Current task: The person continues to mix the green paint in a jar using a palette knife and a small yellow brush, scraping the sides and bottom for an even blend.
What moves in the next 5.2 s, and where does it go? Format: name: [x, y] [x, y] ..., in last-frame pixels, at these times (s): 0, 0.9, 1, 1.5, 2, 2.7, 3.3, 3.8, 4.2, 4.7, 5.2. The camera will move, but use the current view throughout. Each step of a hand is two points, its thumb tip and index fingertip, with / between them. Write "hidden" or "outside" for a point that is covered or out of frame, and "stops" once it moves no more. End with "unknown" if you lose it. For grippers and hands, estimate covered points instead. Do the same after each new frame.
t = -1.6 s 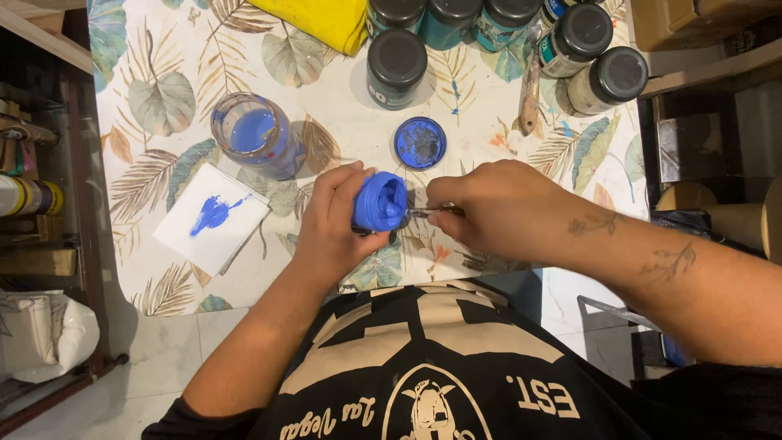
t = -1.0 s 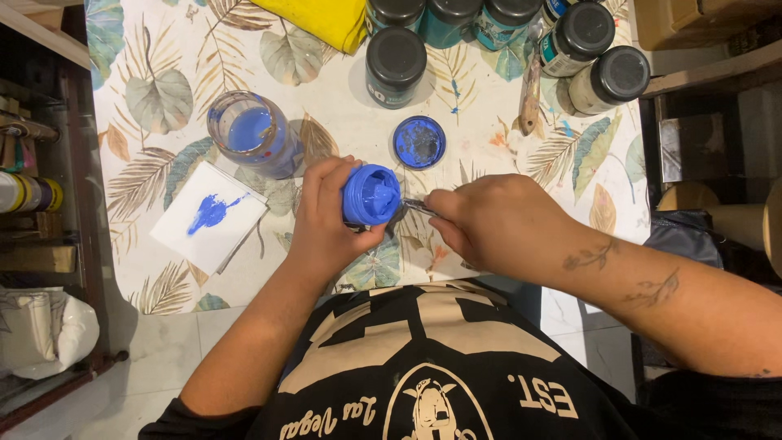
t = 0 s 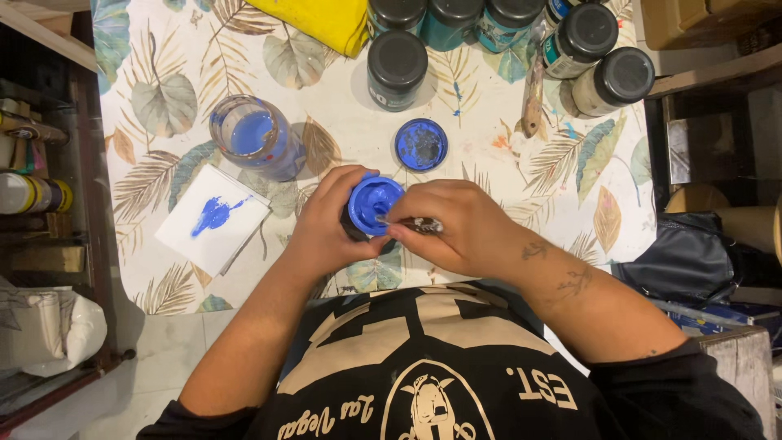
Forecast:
open jar of blue paint: [374, 207] [374, 209] [376, 208] [374, 208] [368, 204] [363, 189] [367, 189] stops
palette knife with dark handle: [406, 222] [424, 217] [425, 209] [406, 206] [414, 212] [430, 200] [428, 206] [416, 226] [419, 221] [429, 207] [414, 187]
left hand: [389, 236]/[375, 173] [379, 242]/[371, 165] [378, 241]/[372, 164] [374, 243]/[367, 167] [379, 234]/[363, 170] [377, 207]/[345, 169] [376, 208]/[351, 169] [376, 207]/[350, 164] [377, 204]/[350, 162] [374, 198]/[347, 154] [381, 204]/[358, 153]
right hand: [392, 225]/[392, 227] [437, 229]/[419, 236] [446, 221]/[431, 235] [403, 226]/[392, 223] [387, 230]/[394, 208] [443, 192]/[447, 196] [435, 194]/[441, 203] [408, 230]/[418, 229] [413, 225]/[422, 227] [441, 224]/[439, 207] [430, 198]/[448, 196]

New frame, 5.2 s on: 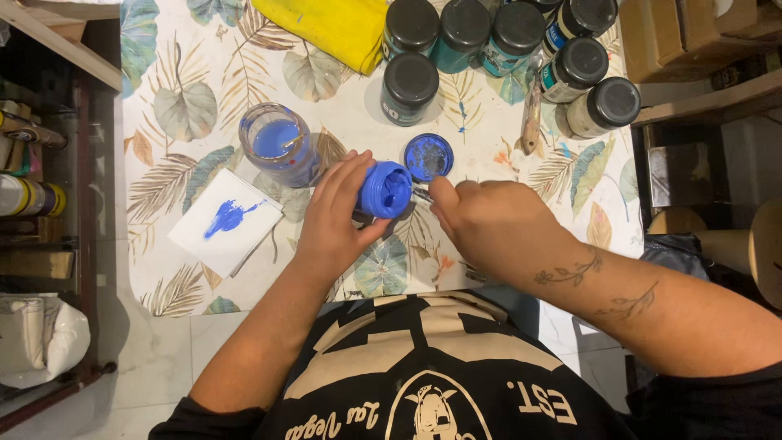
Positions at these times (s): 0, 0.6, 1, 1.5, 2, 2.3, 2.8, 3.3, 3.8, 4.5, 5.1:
palette knife with dark handle: [425, 194] [431, 187] [428, 226] [434, 217] [438, 196] [432, 219] [441, 192] [436, 197] [456, 193] [449, 204] [408, 189]
left hand: [390, 211]/[372, 161] [393, 212]/[378, 166] [393, 215]/[383, 169] [395, 217]/[383, 169] [394, 213]/[384, 167] [395, 213]/[384, 167] [394, 214]/[380, 168] [389, 215]/[356, 166] [385, 215]/[350, 166] [385, 228]/[364, 167] [387, 233]/[370, 171]
right hand: [440, 205]/[457, 203] [448, 191]/[450, 181] [447, 233]/[443, 231] [453, 229]/[443, 207] [455, 207]/[452, 193] [448, 230]/[449, 222] [453, 198]/[454, 187] [463, 207]/[457, 199] [503, 202]/[500, 197] [469, 216]/[479, 200] [461, 203]/[435, 205]

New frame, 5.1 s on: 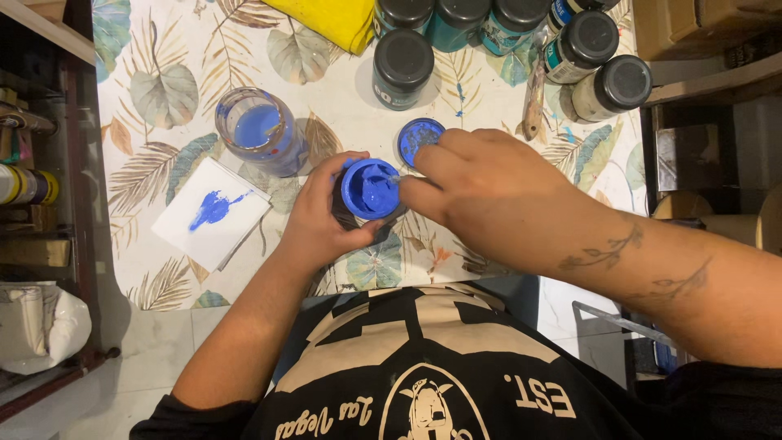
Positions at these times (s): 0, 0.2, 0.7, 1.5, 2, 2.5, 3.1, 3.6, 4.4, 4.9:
palette knife with dark handle: [398, 180] [395, 192] [402, 189] [421, 197] [421, 207] [423, 187] [424, 188] [425, 203] [425, 202] [412, 187]
left hand: [379, 224]/[360, 159] [382, 224]/[362, 161] [378, 226]/[359, 160] [377, 202]/[348, 165] [379, 201]/[359, 167] [382, 207]/[357, 168] [380, 207]/[353, 169] [378, 203]/[351, 168] [378, 205]/[360, 166] [377, 225]/[364, 164]
right hand: [455, 194]/[427, 197] [462, 209]/[418, 209] [452, 192]/[436, 202] [435, 206]/[433, 201] [442, 211]/[437, 203] [448, 196]/[441, 193] [449, 198]/[449, 192] [447, 198]/[445, 210] [452, 196]/[445, 203] [408, 194]/[395, 179]

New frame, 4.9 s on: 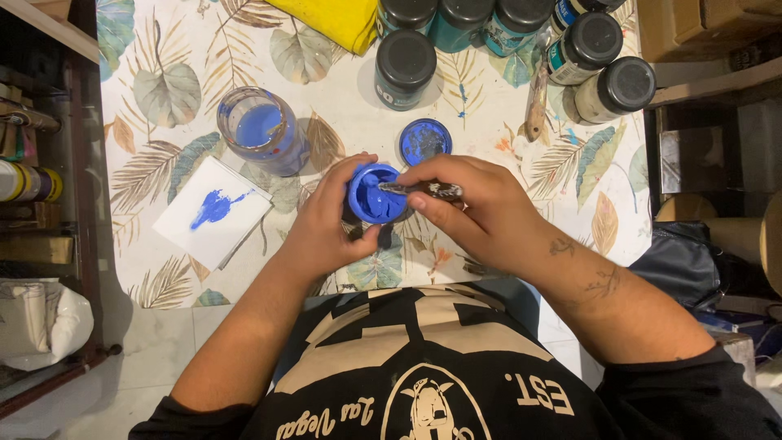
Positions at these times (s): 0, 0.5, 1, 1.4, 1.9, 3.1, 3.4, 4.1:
palette knife with dark handle: [415, 188] [417, 194] [421, 188] [424, 189] [426, 198] [407, 194] [426, 189] [432, 209]
left hand: [379, 225]/[368, 164] [397, 225]/[363, 156] [393, 231]/[370, 161] [390, 233]/[369, 163] [392, 231]/[369, 164] [392, 232]/[364, 167] [389, 224]/[361, 172] [381, 205]/[363, 163]
right hand: [411, 195]/[398, 179] [416, 199]/[397, 204] [408, 190]/[417, 194] [411, 186]/[418, 194] [418, 201]/[427, 213] [394, 201]/[396, 193] [420, 166]/[431, 177] [430, 223]/[428, 216]

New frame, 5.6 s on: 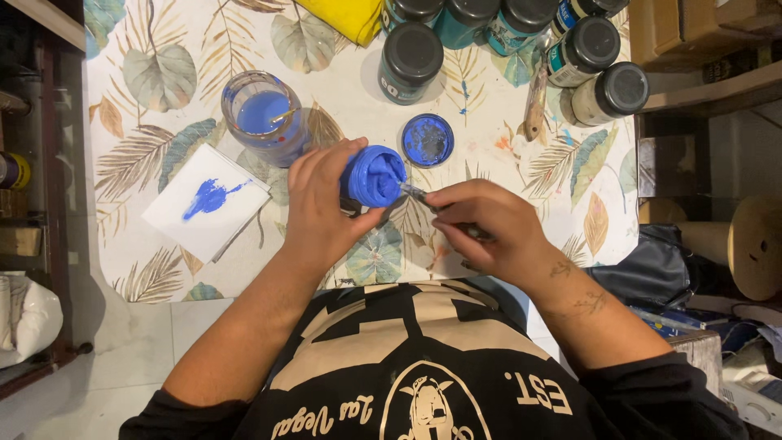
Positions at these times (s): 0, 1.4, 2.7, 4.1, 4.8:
palette knife with dark handle: [434, 205] [425, 201] [435, 154] [445, 210] [438, 201]
left hand: [387, 196]/[356, 143] [395, 207]/[364, 153] [390, 218]/[354, 148] [395, 207]/[372, 161] [394, 209]/[354, 139]
right hand: [434, 225]/[440, 221] [415, 207]/[420, 200] [423, 158]/[420, 142] [439, 199]/[442, 217] [427, 205]/[423, 195]

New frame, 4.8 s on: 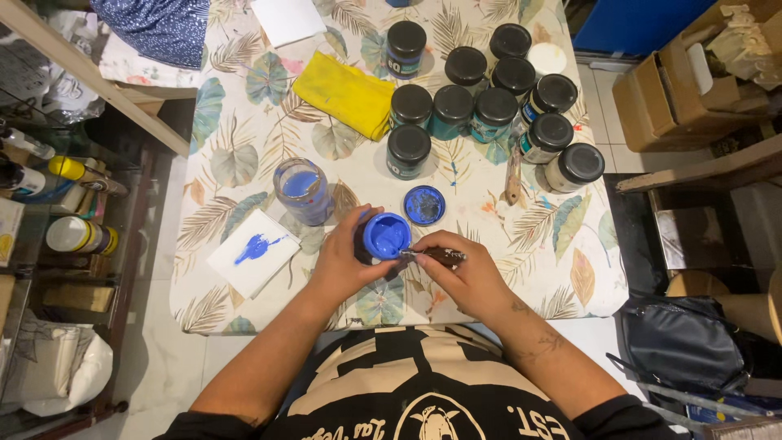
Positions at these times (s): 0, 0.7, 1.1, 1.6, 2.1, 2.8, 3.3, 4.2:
open jar of blue paint: [384, 237] [393, 245] [390, 248] [394, 253] [392, 251] [391, 249] [396, 252] [390, 245]
palette knife with dark handle: [428, 254] [426, 267] [419, 276] [431, 270] [426, 259] [432, 251] [437, 252] [437, 263]
left hand: [397, 263]/[367, 207] [401, 266]/[388, 216] [400, 269]/[386, 220] stops
right hand: [419, 257]/[416, 250] [415, 267]/[416, 275] [403, 279]/[404, 281] [421, 269]/[420, 270] [416, 266]/[413, 261] [424, 259]/[422, 256] [426, 250]/[433, 257] [437, 255]/[441, 267]

